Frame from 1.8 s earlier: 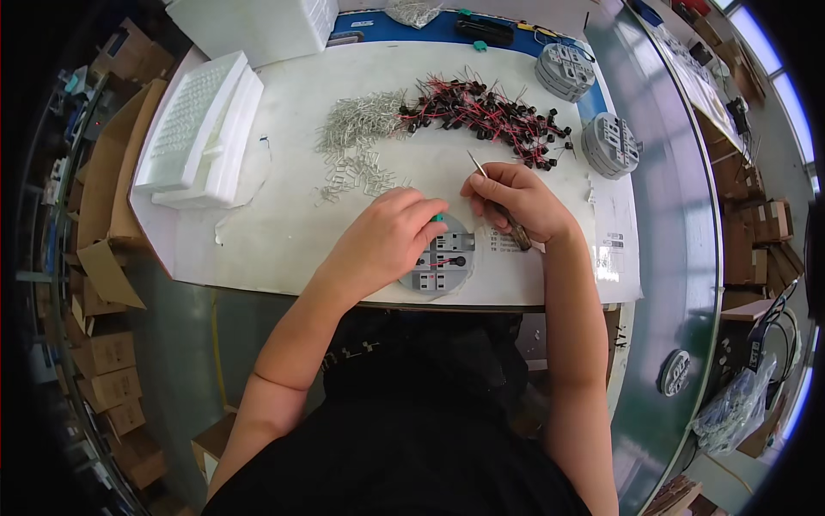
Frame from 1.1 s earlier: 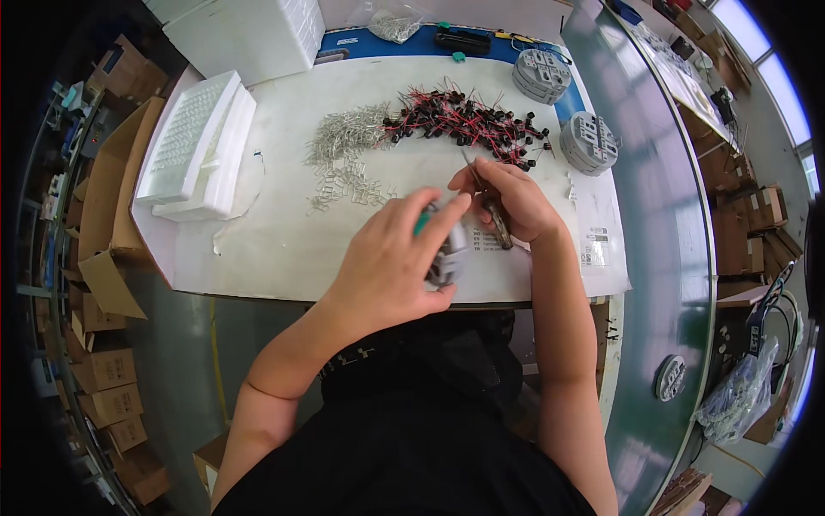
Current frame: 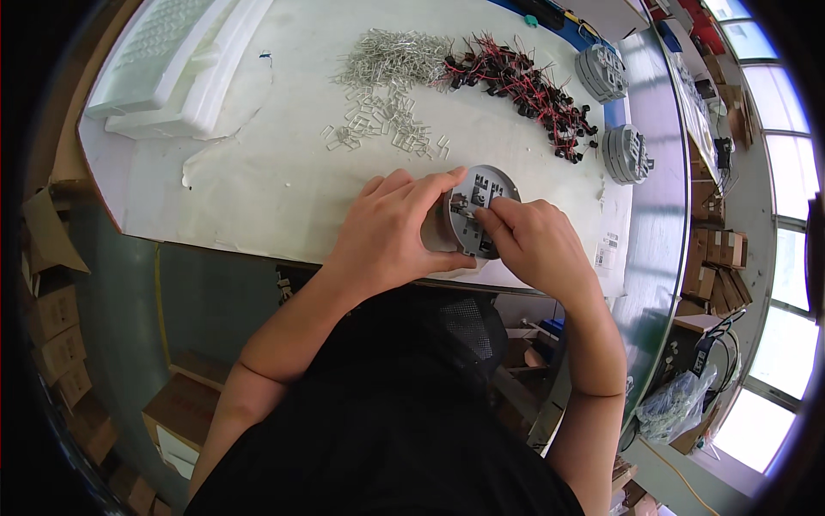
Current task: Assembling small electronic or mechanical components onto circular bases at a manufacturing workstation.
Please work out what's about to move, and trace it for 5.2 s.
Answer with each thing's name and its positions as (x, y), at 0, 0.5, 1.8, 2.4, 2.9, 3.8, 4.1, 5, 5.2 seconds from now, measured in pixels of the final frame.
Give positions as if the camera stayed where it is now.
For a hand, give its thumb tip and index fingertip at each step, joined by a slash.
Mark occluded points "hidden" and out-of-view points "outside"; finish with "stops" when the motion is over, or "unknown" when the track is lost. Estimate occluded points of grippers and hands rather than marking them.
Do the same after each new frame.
round gray plastic base: (482, 212) (482, 212) (483, 216) (664, 253) (669, 294) stops
round gray plastic base: (632, 154) (632, 154) (632, 154) (632, 154) (626, 149) (452, 231) (449, 225) stops
brown-handled metal pick tool: (482, 218) (470, 217) hidden (674, 267) (652, 160) (457, 141) (480, 134) (523, 148) (505, 159)
small bent metal clip: hidden hidden hidden hidden hidden (441, 151) (463, 139) (481, 157) (461, 181)
left hand: (461, 262)/(462, 170) (463, 263)/(465, 177) (431, 230)/(445, 185) (412, 208)/(428, 198) (420, 214)/(435, 199) (450, 261)/(461, 176) (449, 253)/(461, 171) unknown
right hand: (481, 215)/(501, 232) (478, 218)/(497, 232) (463, 273)/(481, 235) (678, 258)/(678, 266) (639, 156)/(637, 164) (453, 150)/(452, 138) (468, 147)/(468, 131) (472, 169)/(492, 169) (465, 181)/(486, 185)

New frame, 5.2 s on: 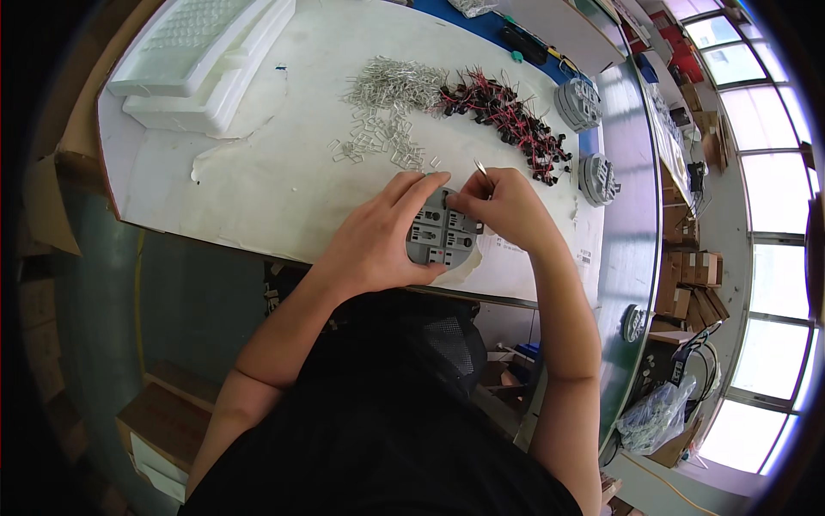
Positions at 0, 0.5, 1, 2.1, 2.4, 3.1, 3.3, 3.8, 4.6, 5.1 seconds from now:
round gray plastic base: (442, 230) (445, 229) (447, 237) (449, 225) (449, 225) (449, 225) (449, 225) (449, 236) (447, 240) (454, 245)
brown-handled metal pick tool: (489, 181) (491, 192) (508, 207) (559, 242) (534, 275) (537, 285) (544, 279) (504, 272) (543, 272) (527, 248)
small green plastic cap: hidden (430, 189) (445, 200) (463, 209) (463, 209) (463, 209) (463, 209) (463, 209) (463, 209) hidden
black component with red wires: hidden hidden hidden (533, 224) (491, 255) (479, 261) (487, 263) (468, 250) (466, 255) (462, 255)
left hand: (434, 265)/(447, 176) (435, 258)/(444, 176) (447, 212)/(451, 190) (489, 241)/(500, 180) (475, 273)/(483, 230) (468, 273)/(471, 262) (471, 270)/(473, 264) (443, 246)/(440, 238) (450, 249)/(451, 240) (452, 263)/(477, 208)
right hand: (453, 200)/(471, 205) (455, 189)/(460, 201) (492, 164)/(477, 180) (533, 229)/(544, 215) (489, 257)/(497, 246) (482, 266)/(487, 251) (479, 272)/(488, 252) (474, 262)/(476, 246) (528, 237)/(500, 249) (600, 227)/(519, 241)

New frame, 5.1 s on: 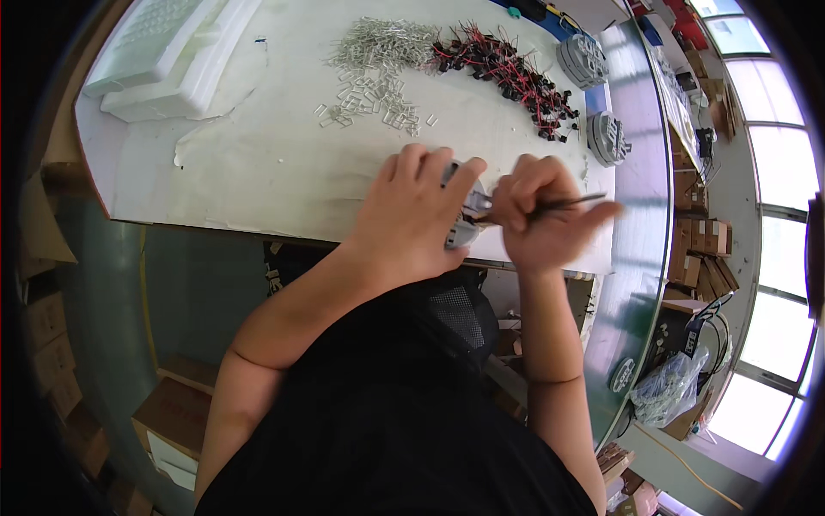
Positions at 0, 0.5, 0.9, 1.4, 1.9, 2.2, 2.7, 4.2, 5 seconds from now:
round gray plastic base: (458, 209) (445, 198) (451, 196) (446, 194) (446, 194) (444, 193) (447, 185) (652, 252) (712, 300)
round gray plastic base: (610, 138) (610, 138) (610, 138) (610, 138) (610, 138) (610, 138) (610, 138) (610, 138) (514, 157)
brown-handled metal pick tool: (539, 209) (485, 191) (443, 198) (438, 194) (435, 187) (428, 188) hidden hidden hidden
left hand: (457, 229)/(480, 167) (430, 241)/(439, 142) (440, 253)/(443, 154) (442, 250)/(444, 153) (445, 250)/(441, 150) (446, 250)/(445, 150) (420, 231)/(434, 156) (386, 171)/(398, 154) (428, 206)/(438, 150)
right hand: (619, 185)/(529, 201) (492, 188)/(503, 214) (449, 199)/(471, 222) (446, 194)/(464, 219) (448, 193)/(454, 205) (442, 195)/(457, 208) (454, 207)/(469, 211) (659, 240)/(662, 246) (562, 160)/(563, 166)

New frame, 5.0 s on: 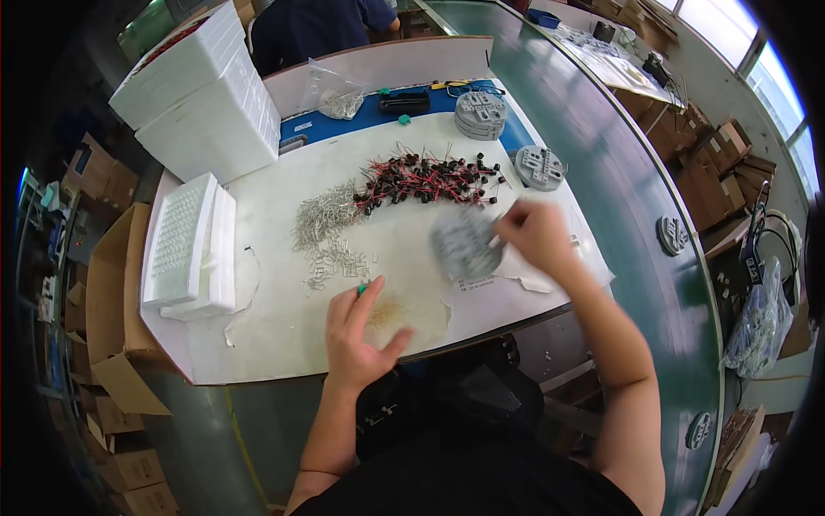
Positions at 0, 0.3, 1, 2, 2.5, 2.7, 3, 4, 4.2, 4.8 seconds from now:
round gray plastic base: (467, 243) (426, 291) (421, 293) (421, 293) (421, 293) (420, 292) (426, 289) (435, 279) (433, 281) (412, 292)
brown-handled metal pick tool: hidden hidden hidden hidden (470, 254) (474, 255) (480, 257) (501, 261) (482, 262) (392, 238)
small green plastic cap: (362, 288) (394, 284) (362, 206) (373, 250) (378, 271) (403, 268) (408, 266) (407, 247) (406, 249) (357, 296)
black component with red wires: hidden (491, 203) (402, 213) (400, 244) (426, 259) (452, 287) (458, 280) (452, 284) stops
left hand: (402, 321)/(384, 282) (432, 328)/(407, 274) (391, 236)/(377, 213) (394, 253)/(397, 248) (396, 272)/(395, 271) (421, 301)/(412, 276) (436, 314)/(420, 266) (442, 284)/(420, 247) (441, 284)/(420, 248) (379, 311)/(373, 289)
right hand: (505, 219)/(512, 222) (492, 211)/(495, 201) (414, 217)/(412, 206) (410, 252)/(400, 239) (436, 264)/(428, 252) (462, 288)/(454, 277) (466, 284)/(458, 273) (504, 214)/(492, 265) (495, 208)/(480, 264) (395, 251)/(387, 242)

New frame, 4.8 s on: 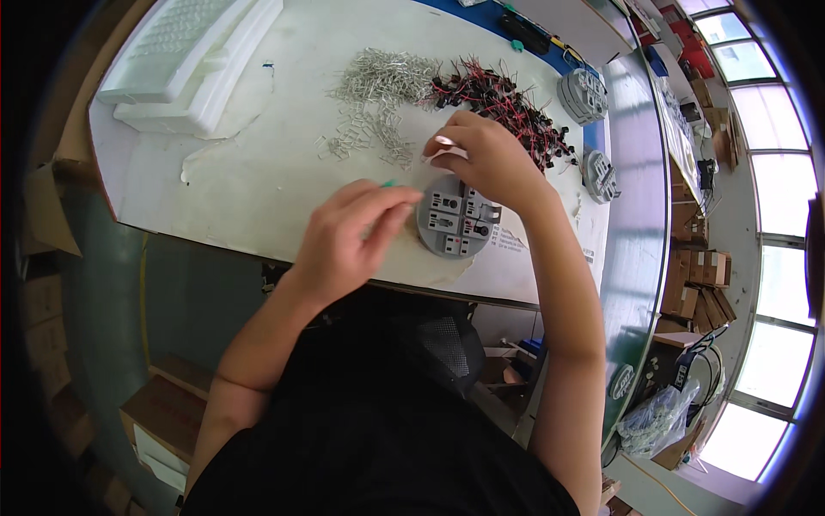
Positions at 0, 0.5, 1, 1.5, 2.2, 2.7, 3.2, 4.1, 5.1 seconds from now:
round gray plastic base: (456, 217) (456, 217) (459, 216) (458, 216) (459, 216) (462, 218) (467, 226) (466, 222) (438, 218)
brown-handled metal pick tool: (447, 143) (522, 136) (515, 168) (524, 172) (505, 174) (506, 198) (504, 194) (553, 230) (435, 231)
small green plastic cap: (388, 186) (420, 216) (442, 210) (440, 209) (431, 206) (461, 183) hidden hidden hidden
small bent metal clip: (427, 160) (477, 144) (478, 187) (479, 184) (462, 186) hidden hidden hidden hidden
left hand: (403, 216)/(413, 189) (427, 221)/(438, 191) (443, 222)/(445, 200) (443, 222)/(446, 200) (435, 218)/(440, 195) (456, 190)/(462, 169) (469, 205)/(476, 190) (464, 272)/(487, 195) (421, 268)/(428, 168)
right hand: (441, 158)/(438, 143) (483, 157)/(485, 147) (481, 187)/(487, 191) (479, 188)/(488, 196) (467, 186)/(471, 192) (485, 164)/(479, 186) (488, 156)/(481, 184) (560, 185)/(535, 204) (440, 228)/(460, 242)

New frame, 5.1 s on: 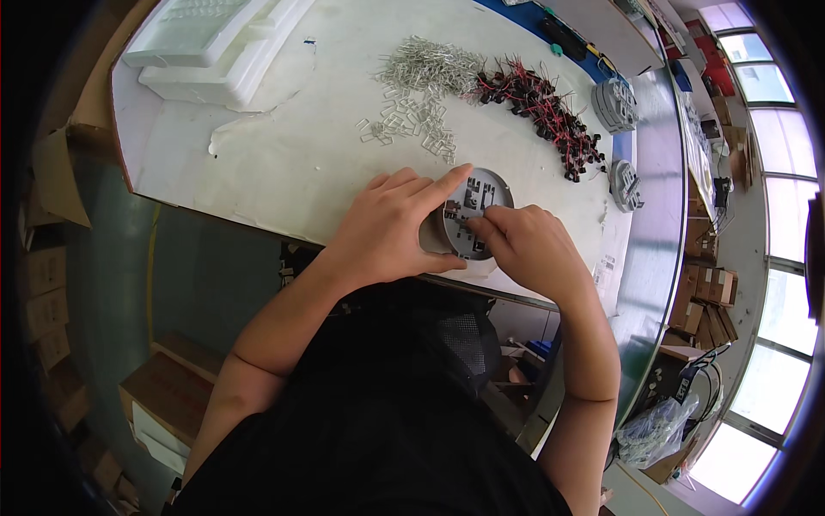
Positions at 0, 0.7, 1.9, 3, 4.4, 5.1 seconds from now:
round gray plastic base: (476, 213) (481, 213) (481, 214) (537, 217) (669, 311) (669, 311)
round gray plastic base: (625, 186) (625, 186) (625, 186) (625, 186) (576, 189) (473, 228)
brown-handled metal pick tool: (469, 226) (454, 213) (458, 215) (444, 246) (630, 224) (468, 115)
left hand: (453, 261)/(470, 162) (450, 259)/(471, 163) (450, 258)/(472, 164) (426, 203)/(440, 157) (443, 223)/(457, 185) (462, 261)/(489, 197)
right hand: (475, 222)/(492, 238) (464, 219)/(480, 233) (469, 219)/(485, 236) (440, 249)/(459, 225) (611, 202)/(611, 208) (450, 142)/(455, 133)

